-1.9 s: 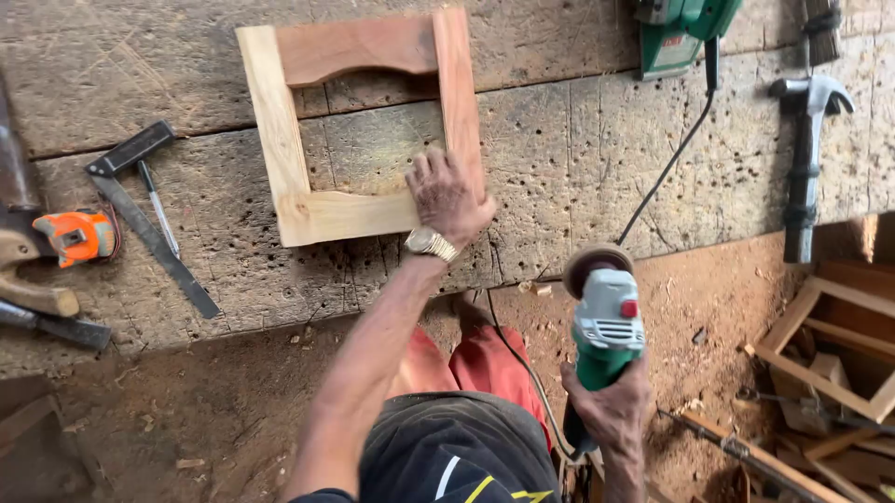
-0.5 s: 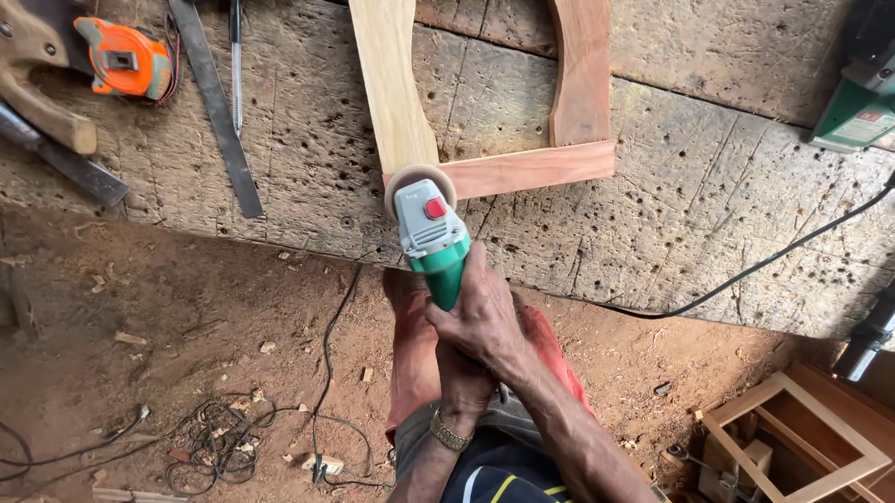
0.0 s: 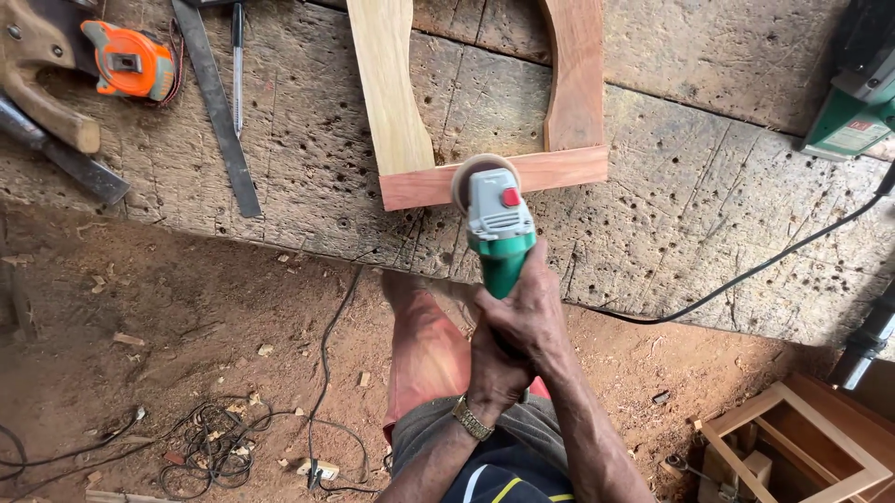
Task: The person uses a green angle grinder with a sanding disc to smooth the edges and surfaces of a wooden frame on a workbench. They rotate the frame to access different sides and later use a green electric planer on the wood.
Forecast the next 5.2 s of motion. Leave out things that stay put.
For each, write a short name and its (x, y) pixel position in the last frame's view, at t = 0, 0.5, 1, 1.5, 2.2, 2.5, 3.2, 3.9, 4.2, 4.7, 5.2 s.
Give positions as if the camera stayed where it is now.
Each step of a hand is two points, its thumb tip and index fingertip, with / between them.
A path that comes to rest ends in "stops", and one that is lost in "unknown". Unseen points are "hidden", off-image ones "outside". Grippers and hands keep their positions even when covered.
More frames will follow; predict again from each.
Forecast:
green angle grinder: (501, 254) (453, 259) (501, 253) (661, 289) (656, 323) (573, 307) (436, 261) (504, 279) (527, 291) (627, 391) (582, 409)
square wooden frame: (482, 73) (482, 73) (482, 73) (482, 73) (468, 60) (473, 73) stops
left hand: (556, 345)/(529, 292) (559, 354)/(524, 298) (554, 348)/(530, 302) (468, 240)/(492, 218) (576, 111)/(542, 74) (469, 244)/(441, 227) (478, 354)/(457, 307) (517, 373)/(513, 329) (538, 387)/(533, 332) (469, 426)/(495, 384) (401, 422)/(446, 401)
right hand: (480, 287)/(518, 254) (443, 299)/(480, 265) (480, 284)/(520, 253) (604, 299)/(680, 271) (596, 329)/(662, 311) (521, 319)/(577, 294) (416, 294)/(459, 267) (474, 302)/(516, 288) (486, 311)/(534, 298) (596, 376)/(616, 344) (561, 367)/(554, 336)

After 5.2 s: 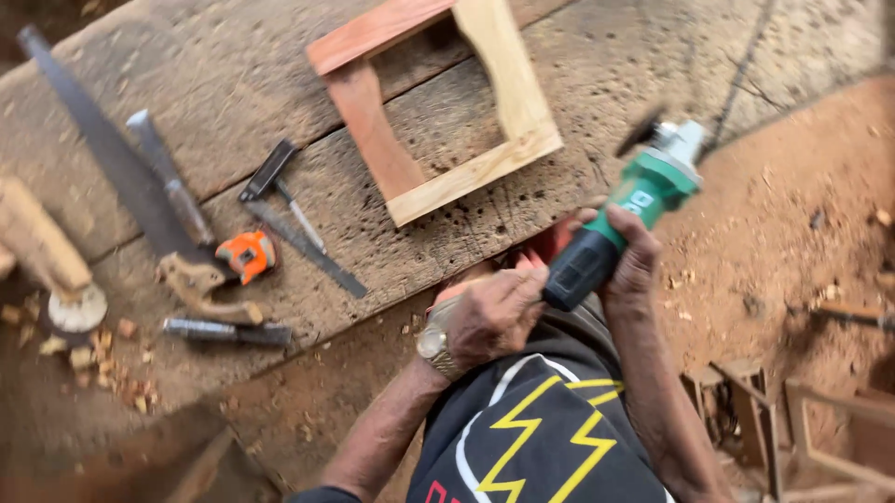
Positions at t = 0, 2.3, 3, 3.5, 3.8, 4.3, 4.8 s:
green angle grinder: (632, 212) hidden (327, 191) stops
square wooden frame: (436, 101) outside outside (656, 4) (582, 42) (491, 65) (508, 63)
right hand: (616, 211)/(601, 201) outside outside/(835, 51) (796, 43)/(723, 57) (659, 64)/(675, 55) (549, 12)/outside (558, 169)/(570, 158)

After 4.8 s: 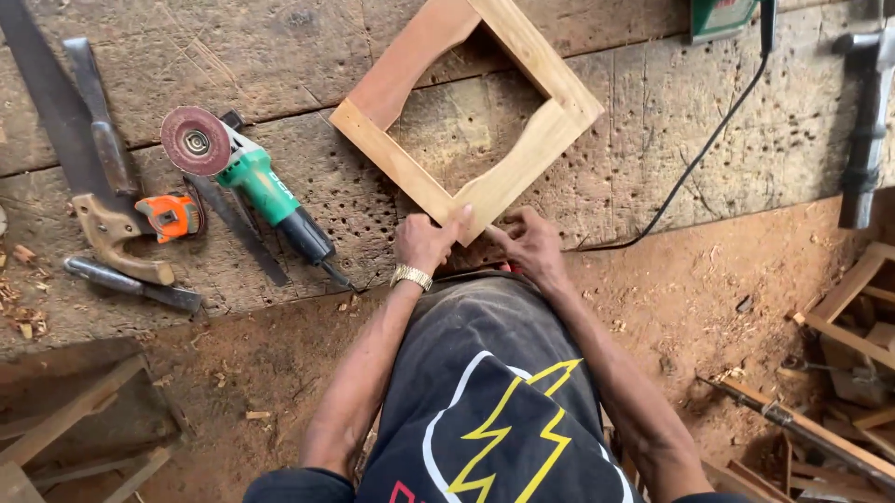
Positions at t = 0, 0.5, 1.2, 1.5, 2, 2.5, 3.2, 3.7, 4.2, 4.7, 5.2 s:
green angle grinder: (259, 184) (259, 184) (348, 262) (546, 311) (716, 385) (634, 334) (569, 317) (508, 288) (514, 267) (513, 260) (476, 255)
square wooden frame: (467, 115) (470, 111) (491, 89) stops
left hand: (468, 208)/(441, 240) (450, 224)/(424, 246) (368, 327)/(363, 293) (463, 401)/(479, 339) (605, 410)/(628, 386) (538, 385)/(559, 370) (480, 363)/(499, 341) (503, 366)/(503, 325) (509, 351)/(512, 316) (514, 344)/(512, 308) (495, 335)/(487, 307)
right hand: (493, 231)/(508, 221) (458, 239)/(506, 213) (378, 285)/(382, 252) (571, 307)/(541, 286) (757, 400)/(719, 344) (644, 345)/(629, 306) (568, 315)/(560, 296) (483, 290)/(529, 278) (489, 276)/(527, 263) (487, 269)/(529, 252) (459, 268)/(494, 256)

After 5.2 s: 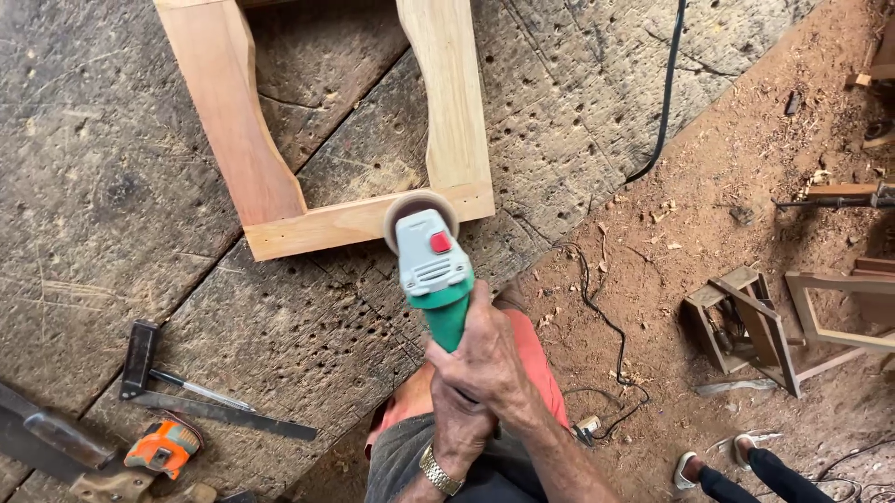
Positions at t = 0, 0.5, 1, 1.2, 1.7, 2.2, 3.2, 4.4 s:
green angle grinder: (442, 307) (529, 289) (466, 300) (431, 310) (371, 322) (284, 371) (333, 321) hidden
square wooden frame: (343, 106) (343, 106) (343, 106) (343, 106) (343, 106) (343, 106) (343, 106) (748, 232)
left hand: (508, 384)/(485, 349) (564, 383)/(523, 321) (520, 383)/(492, 335) (490, 391)/(462, 349) (441, 390)/(415, 352) (420, 429)/(376, 386) (392, 477)/(358, 469) unknown
right hand: (430, 337)/(462, 298) (493, 312)/(540, 258) (442, 329)/(477, 277) (408, 342)/(442, 295) (351, 358)/(378, 302) (279, 432)/(288, 363) (318, 407)/(317, 348) (809, 406)/(834, 349)

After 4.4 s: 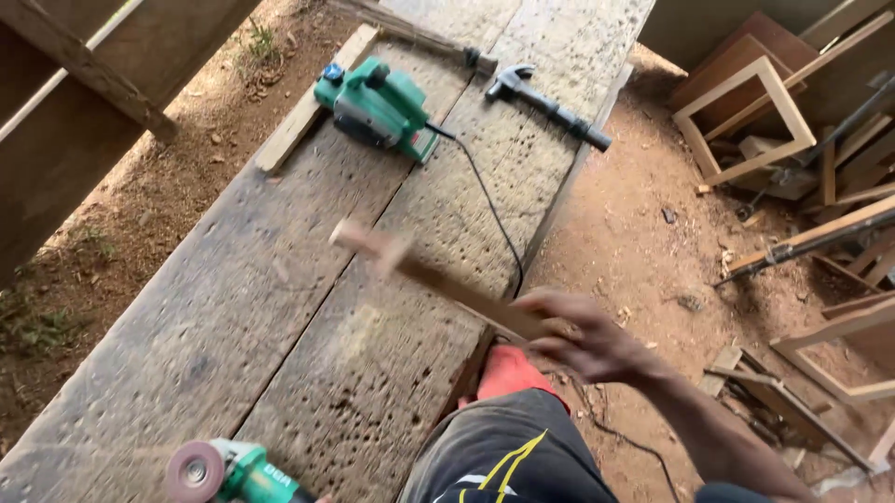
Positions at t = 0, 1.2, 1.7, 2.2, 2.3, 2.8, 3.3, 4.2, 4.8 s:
green angle grinder: hidden (272, 480) (273, 438) (297, 421) (297, 421) (304, 417) (297, 406) (527, 191) (487, 221)
square wooden frame: (447, 286) (569, 1) hidden hidden hidden hidden hidden (546, 22) (546, 22)
square wooden frame: hidden hidden outside outside outside outside outside (300, 299) (309, 295)
right hand: (531, 359)/(518, 323) (552, 63)/(558, 62) (427, 330)/(410, 312) (352, 405)/(355, 378) (353, 406)/(357, 378) (313, 461)/(326, 407) (298, 452)/(296, 415) (526, 206)/(519, 166) (490, 223)/(470, 212)

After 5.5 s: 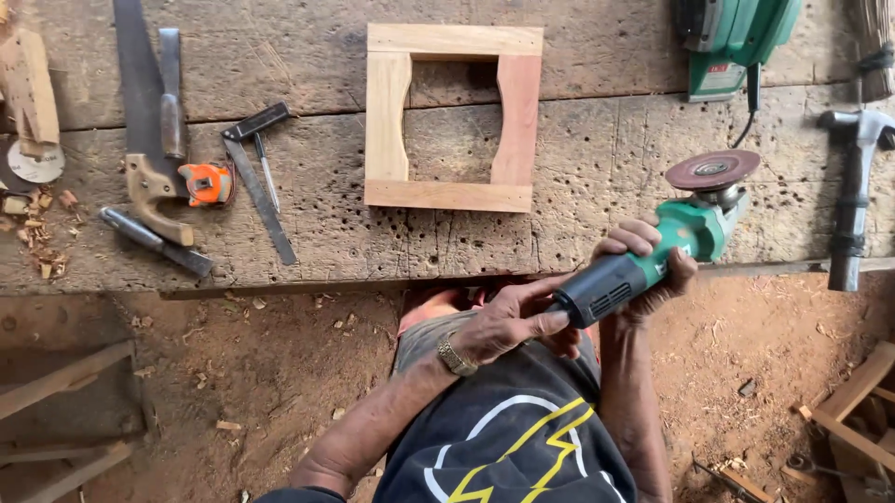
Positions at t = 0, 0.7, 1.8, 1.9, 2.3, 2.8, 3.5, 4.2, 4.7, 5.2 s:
green angle grinder: (657, 251) (573, 254) (401, 286) (396, 283) (386, 283) (410, 288) (569, 304) (608, 291) (679, 326) (671, 311)
square wooden frame: (453, 119) (453, 119) (453, 119) (453, 119) (453, 119) (453, 119) (427, 136) (442, 209) (445, 216) (431, 191)
left hand: (563, 314)/(586, 276) (463, 309)/(466, 275) (426, 336)/(410, 308) (425, 335)/(411, 309) (421, 333)/(412, 313) (431, 338)/(425, 319) (417, 247)/(401, 194) (433, 289)/(433, 291) (427, 279)/(428, 295) (412, 266)/(417, 249)
right hand: (685, 254)/(658, 229) (577, 250)/(560, 231) (372, 292)/(404, 267) (372, 292)/(402, 265) (361, 289)/(392, 265) (383, 303)/(415, 276) (532, 305)/(558, 292) (571, 301)/(594, 273) (641, 328)/(673, 312) (635, 323)/(668, 301)

